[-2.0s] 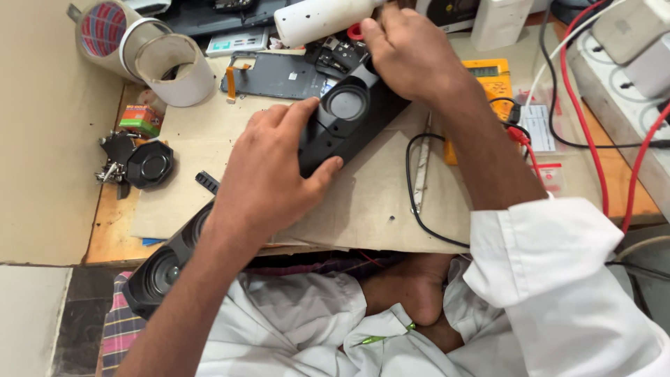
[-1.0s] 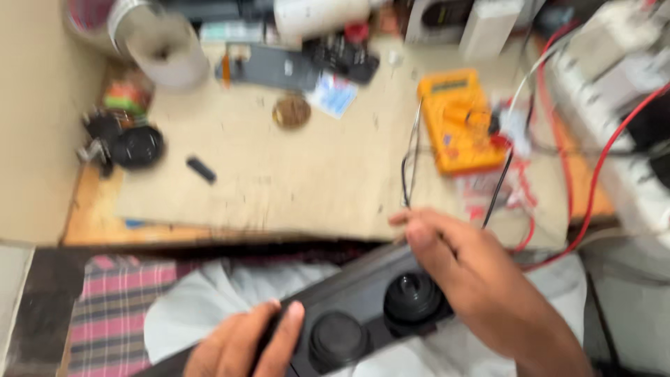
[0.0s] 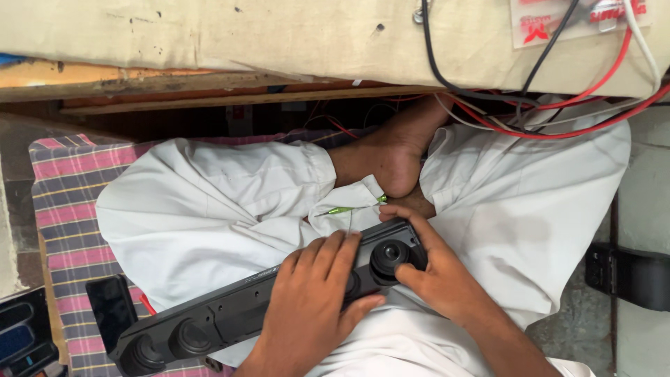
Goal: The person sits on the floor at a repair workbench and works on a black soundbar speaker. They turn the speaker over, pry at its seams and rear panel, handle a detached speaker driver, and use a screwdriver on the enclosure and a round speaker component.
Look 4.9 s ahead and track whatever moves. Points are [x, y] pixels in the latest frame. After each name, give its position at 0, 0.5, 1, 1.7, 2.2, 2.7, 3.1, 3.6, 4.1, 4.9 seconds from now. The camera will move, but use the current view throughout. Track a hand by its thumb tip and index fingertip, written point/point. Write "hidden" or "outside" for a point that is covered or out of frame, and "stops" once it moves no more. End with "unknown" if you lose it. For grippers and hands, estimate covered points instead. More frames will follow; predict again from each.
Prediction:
black soundbar speaker: [267, 304] [268, 293] [280, 300] [290, 309] [291, 305] [287, 280] [338, 278] [323, 192] [280, 223] [315, 268]
left hand: [381, 305]/[349, 235] [384, 284]/[350, 213] [403, 291]/[360, 220] [438, 288]/[401, 240] [413, 304]/[381, 226] [353, 301]/[349, 220] [391, 287]/[394, 135] [153, 189]/[220, 124] [206, 197]/[255, 145] [201, 218]/[241, 109]
right hand: [400, 271]/[384, 214] [403, 224]/[384, 201] [424, 257]/[407, 191] [459, 226]/[413, 236] [434, 214]/[411, 235] [480, 194]/[424, 170] [389, 303]/[362, 156] [363, 227]/[365, 126] [281, 252]/[250, 97] [328, 218]/[342, 4]

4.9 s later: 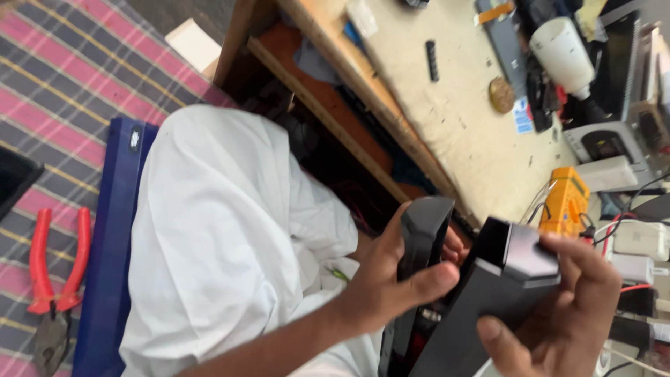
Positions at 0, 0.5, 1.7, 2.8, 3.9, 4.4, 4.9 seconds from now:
black soundbar speaker: [450, 330] [446, 324] [455, 321] [560, 373] outside [529, 371] [536, 359]
left hand: [441, 261]/[445, 210] [429, 304]/[427, 203] [437, 324]/[442, 261] [521, 363]/[518, 298] outside/[527, 342] [511, 372]/[509, 332] [513, 376]/[525, 302]
right hand: [477, 306]/[563, 242] [483, 274]/[546, 199] [461, 332]/[454, 307] [571, 365]/[555, 347] outside outside/[609, 349] [548, 360]/[582, 355]

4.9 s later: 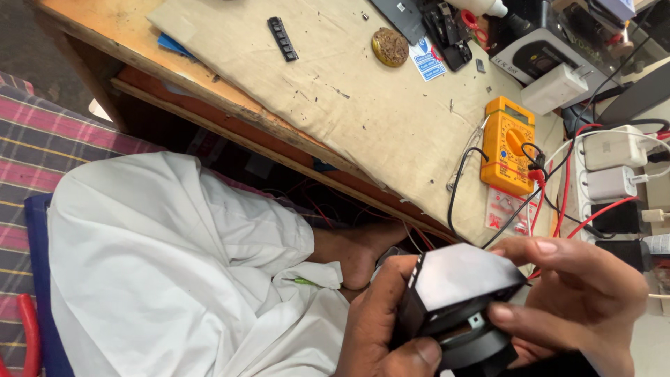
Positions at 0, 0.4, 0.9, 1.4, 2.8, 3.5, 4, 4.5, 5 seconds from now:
black soundbar speaker: [461, 325] [474, 328] [484, 326] [483, 307] [496, 292] [486, 262] [565, 321] [576, 337] [589, 372]
left hand: [429, 353]/[449, 262] [452, 351]/[456, 274] [464, 338]/[465, 259] [433, 284]/[493, 252] [485, 323]/[469, 250] [480, 282]/[453, 197] [505, 297]/[508, 265] [518, 309]/[522, 272] [540, 336]/[575, 266]
right hand: [479, 321]/[506, 308] [509, 318]/[532, 287] [487, 324]/[530, 274] [492, 295]/[515, 283] [514, 314]/[562, 259] [584, 310]/[551, 209] [644, 301]/[539, 229] [663, 307]/[548, 263] outside

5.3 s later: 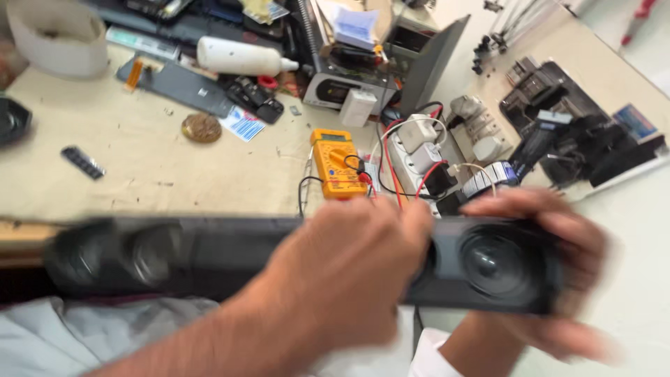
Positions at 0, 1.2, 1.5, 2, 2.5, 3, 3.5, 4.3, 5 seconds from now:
black soundbar speaker: [304, 262] [283, 147] [301, 115] [191, 108] [48, 198] outside outside outside [124, 357]
left hand: [373, 290]/[385, 244] [283, 263]/[263, 207] [264, 256]/[260, 102] [88, 205]/[214, 152] outside outside outside/[145, 305] [39, 281]/[135, 318] [95, 257]/[162, 251]
right hand: [555, 333]/[541, 226] [371, 279]/[305, 181] [412, 206]/[269, 144] [329, 188]/[248, 139] [182, 223]/[113, 243] outside outside/[89, 272] outside/[70, 272] outside/[163, 254]

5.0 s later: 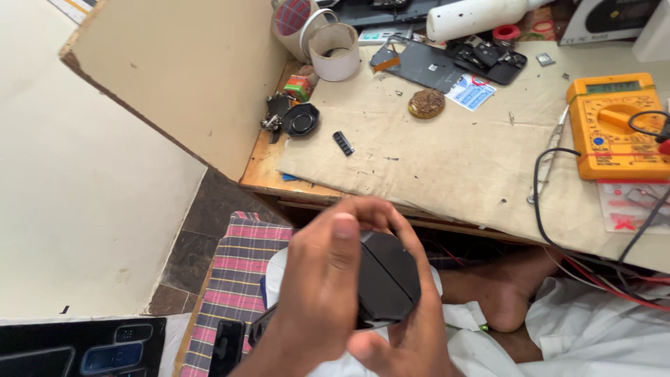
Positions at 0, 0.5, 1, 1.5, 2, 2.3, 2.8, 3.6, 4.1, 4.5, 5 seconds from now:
black soundbar speaker: [351, 293] [339, 292] [503, 204] [473, 157] [412, 124] [406, 143] stops
left hand: [336, 215]/[386, 216] [360, 319]/[340, 255] [504, 249]/[547, 202] [333, 215]/[326, 199] [272, 250]/[281, 255] [280, 238]/[289, 238] [291, 237]/[296, 241] [303, 231]/[307, 232] [305, 240]/[306, 239] [300, 236]/[301, 235] [300, 231]/[302, 228]
right hand: [360, 333]/[390, 218] [421, 268]/[431, 215] [657, 276]/outside [568, 238]/[644, 194] [502, 206]/[548, 130] [467, 190]/[493, 104] [362, 115]/[360, 60] [406, 155]/[397, 78] [404, 161]/[398, 79] [400, 165]/[384, 72] [386, 160]/[373, 69]

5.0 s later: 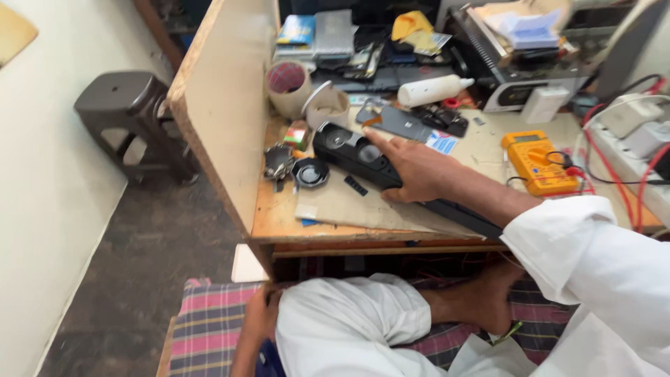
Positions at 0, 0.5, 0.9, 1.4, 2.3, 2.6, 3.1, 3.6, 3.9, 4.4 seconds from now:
black soundbar speaker: [414, 183] [414, 183] [414, 183] [414, 183] [414, 183] [414, 183] [425, 192] [438, 185] [440, 179] [425, 204]
black octagonal speaker end cap: [310, 173] [310, 173] [310, 173] [310, 173] [471, 275] [557, 282] [479, 261] [503, 263] [526, 262] [563, 269]
left hand: [282, 285]/[282, 283] [314, 267]/[316, 263] [329, 336]/[327, 341] [377, 245]/[372, 243] [467, 263]/[466, 264] [509, 279]/[536, 217] [467, 259]/[498, 216] [493, 250]/[513, 216] [506, 242]/[518, 217] [481, 313]/[509, 294]
right hand: [385, 198]/[368, 126] [386, 198]/[370, 126] [386, 197]/[372, 126] [495, 218]/[495, 154] [491, 300]/[520, 244] [558, 300]/[572, 254] [513, 278]/[537, 232] [515, 275]/[530, 235] [527, 277]/[532, 246] [611, 269]/[533, 249]

